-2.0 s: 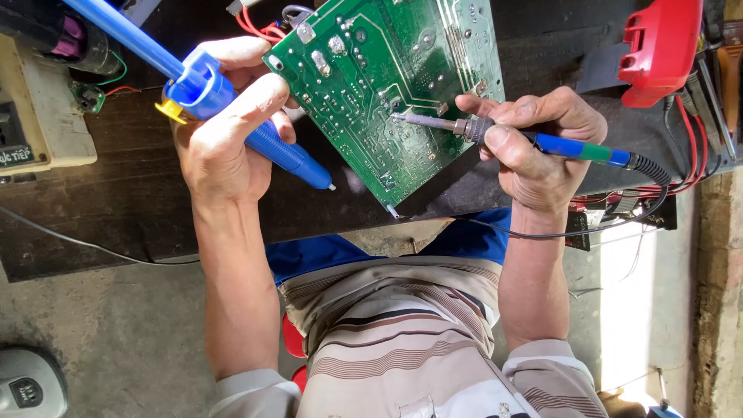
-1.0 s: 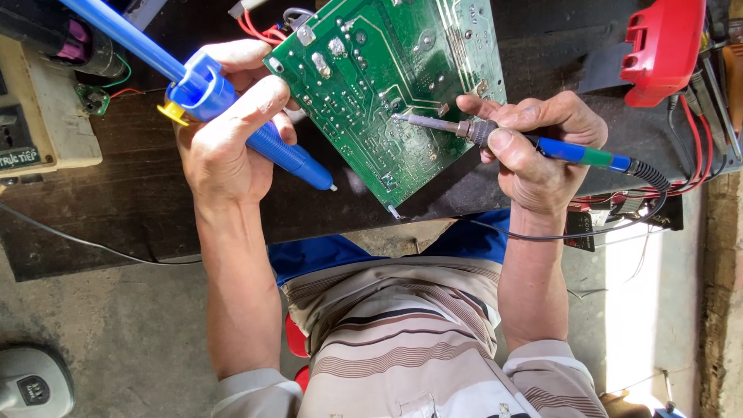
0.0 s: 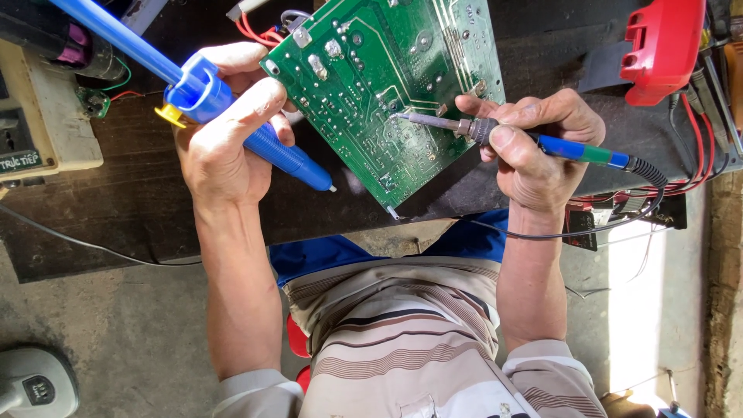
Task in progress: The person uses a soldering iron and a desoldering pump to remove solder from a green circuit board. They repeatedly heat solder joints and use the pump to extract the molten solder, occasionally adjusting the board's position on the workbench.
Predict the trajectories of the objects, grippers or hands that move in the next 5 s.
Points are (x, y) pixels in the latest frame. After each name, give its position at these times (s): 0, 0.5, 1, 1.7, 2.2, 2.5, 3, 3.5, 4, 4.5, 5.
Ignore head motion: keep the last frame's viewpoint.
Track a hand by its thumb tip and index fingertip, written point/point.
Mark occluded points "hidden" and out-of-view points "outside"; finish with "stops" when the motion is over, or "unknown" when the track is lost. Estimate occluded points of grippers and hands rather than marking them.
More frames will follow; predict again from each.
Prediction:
green circuit board: (394, 87) (394, 86) (394, 87) (368, 77) (394, 81) (402, 118) (404, 134) (400, 129) stops
blue-handled soldering iron: (529, 142) (530, 141) (523, 143) (478, 132) (526, 170) (553, 236) (516, 249) (507, 244) (502, 248) (479, 269) (498, 247)
blue and yellow desoldering pump: (202, 94) (201, 94) (203, 95) (179, 115) (194, 139) (310, 263) (288, 292) (252, 377) (274, 390) (335, 381) (338, 354)
left hand: (272, 96)/(256, 58) (270, 97)/(257, 58) (271, 95)/(256, 58) (241, 98)/(225, 80) (263, 123)/(245, 116) (350, 234)/(333, 252) (323, 261)/(313, 269) outside/(235, 346) outside/(252, 360) (366, 405)/(318, 348) (358, 395)/(322, 323)
right hand: (498, 126)/(522, 124) (498, 129)/(521, 124) (492, 130)/(507, 130) (425, 111)/(446, 114) (508, 154)/(518, 146) (556, 239)/(551, 228) (500, 232)/(510, 236) (488, 225)/(495, 232) (483, 227)/(491, 231) (460, 249)/(474, 250) (473, 225)/(489, 228)

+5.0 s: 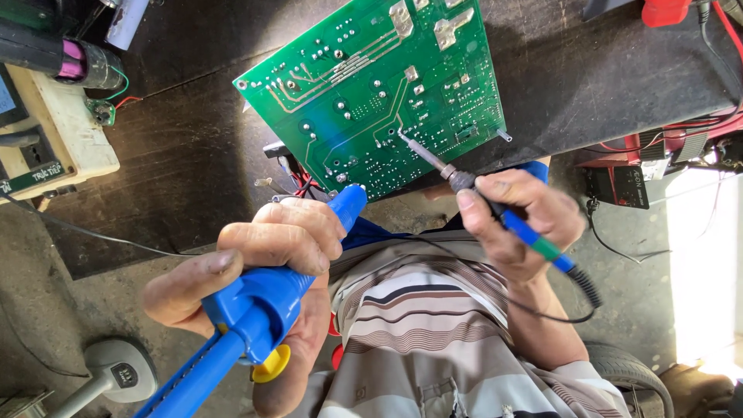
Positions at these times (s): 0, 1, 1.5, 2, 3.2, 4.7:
blue-handled soldering iron: (495, 207) (515, 101) (483, 76) (472, 74) (450, 81) (493, 64)
blue and yellow desoldering pump: (255, 311) (251, 308) (251, 308) (262, 305) (571, 348) (536, 308)
left hand: (287, 351)/(228, 280) (321, 322)/(224, 263) (249, 416)/(229, 267) (287, 383)/(237, 260) (571, 348)/(616, 333) (556, 303)/(589, 280)
right hand: (466, 186)/(483, 188) (457, 121)/(485, 90) (433, 101)/(455, 76) (421, 107)/(444, 75) (416, 123)/(417, 89) (453, 98)/(459, 67)

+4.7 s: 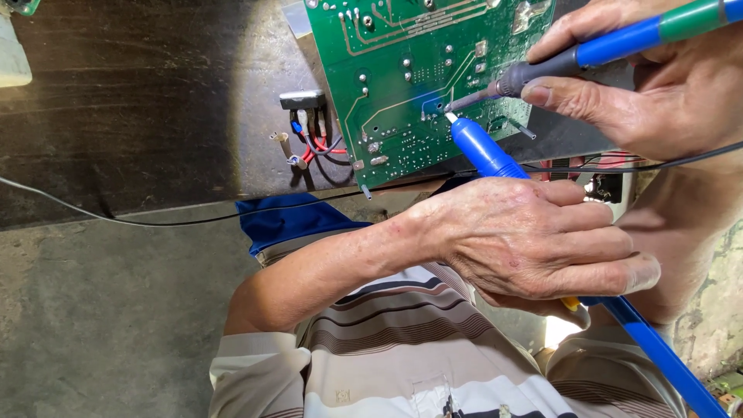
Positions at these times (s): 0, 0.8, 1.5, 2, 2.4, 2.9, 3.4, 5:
blue-handled soldering iron: (577, 58) (579, 65) (621, 71) (655, 187) (631, 152) (587, 184) (579, 191) hidden
blue and yellow desoldering pump: (586, 290) (577, 290) (572, 335) (349, 269) (326, 206) (196, 261) (239, 293) (247, 252)
left hand: (602, 286)/(650, 264) (582, 289)/(631, 276) (593, 353)/(613, 334) (373, 269)/(363, 252) (364, 183)/(349, 165) (244, 242)/(233, 243) (274, 282)/(276, 289) (282, 247)/(268, 283)
right hand: (526, 83)/(534, 55) (526, 86)/(538, 56) (572, 95)/(587, 49) (676, 195)/(650, 175) (631, 163)/(621, 135) (596, 191)/(582, 173) (581, 199)/(581, 182) unknown

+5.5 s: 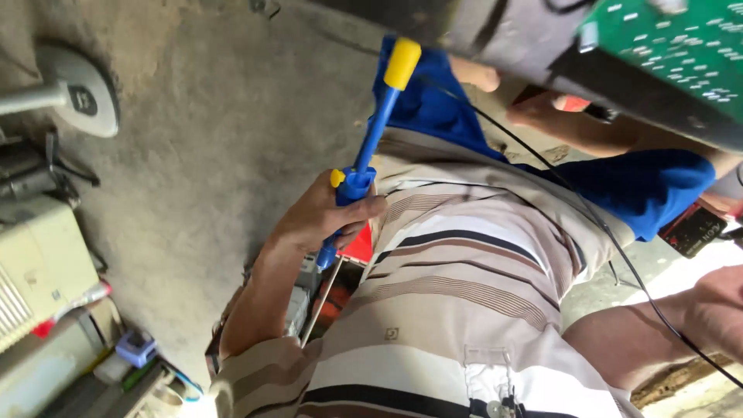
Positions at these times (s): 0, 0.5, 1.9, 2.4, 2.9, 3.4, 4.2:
blue and yellow desoldering pump: (354, 186) (266, 55) hidden (490, 85) hidden hidden hidden
left hand: (387, 205)/(366, 213) (170, 118)/(331, 50) unknown

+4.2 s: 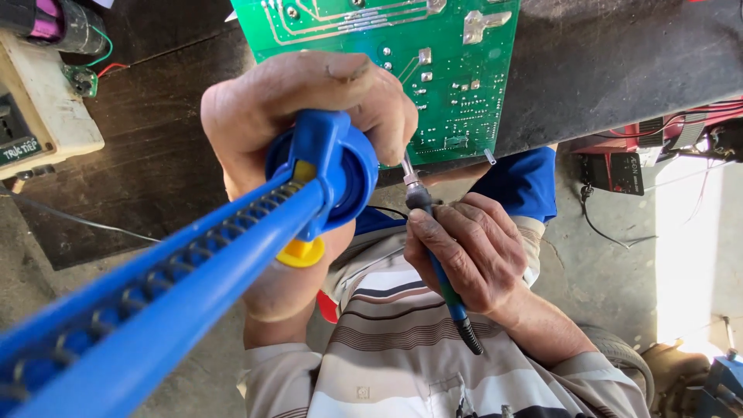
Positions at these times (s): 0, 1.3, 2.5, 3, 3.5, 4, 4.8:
green circuit board: (401, 58) (401, 58) (401, 58) (401, 58) (401, 58) (401, 58) (386, 64)
blue-handled soldering iron: (432, 244) (435, 241) (579, 230) (576, 213) (542, 251) (453, 239) (512, 203)
blue and yellow desoldering pump: (319, 172) (335, 81) (304, 306) (289, 260) (287, 322) (270, 232) (275, 193)
left hand: (294, 178)/(369, 80) (333, 125)/(402, 28) (330, 305)/(323, 322) (319, 264)/(314, 270) (315, 320)/(315, 326) (303, 204)/(288, 182) (317, 179)/(304, 156)
right hand: (411, 228)/(415, 215) (417, 227)/(418, 217) (570, 231)/(579, 218) (567, 215)/(578, 204) (524, 250)/(539, 234) (419, 222)/(432, 217) (489, 194)/(502, 171)

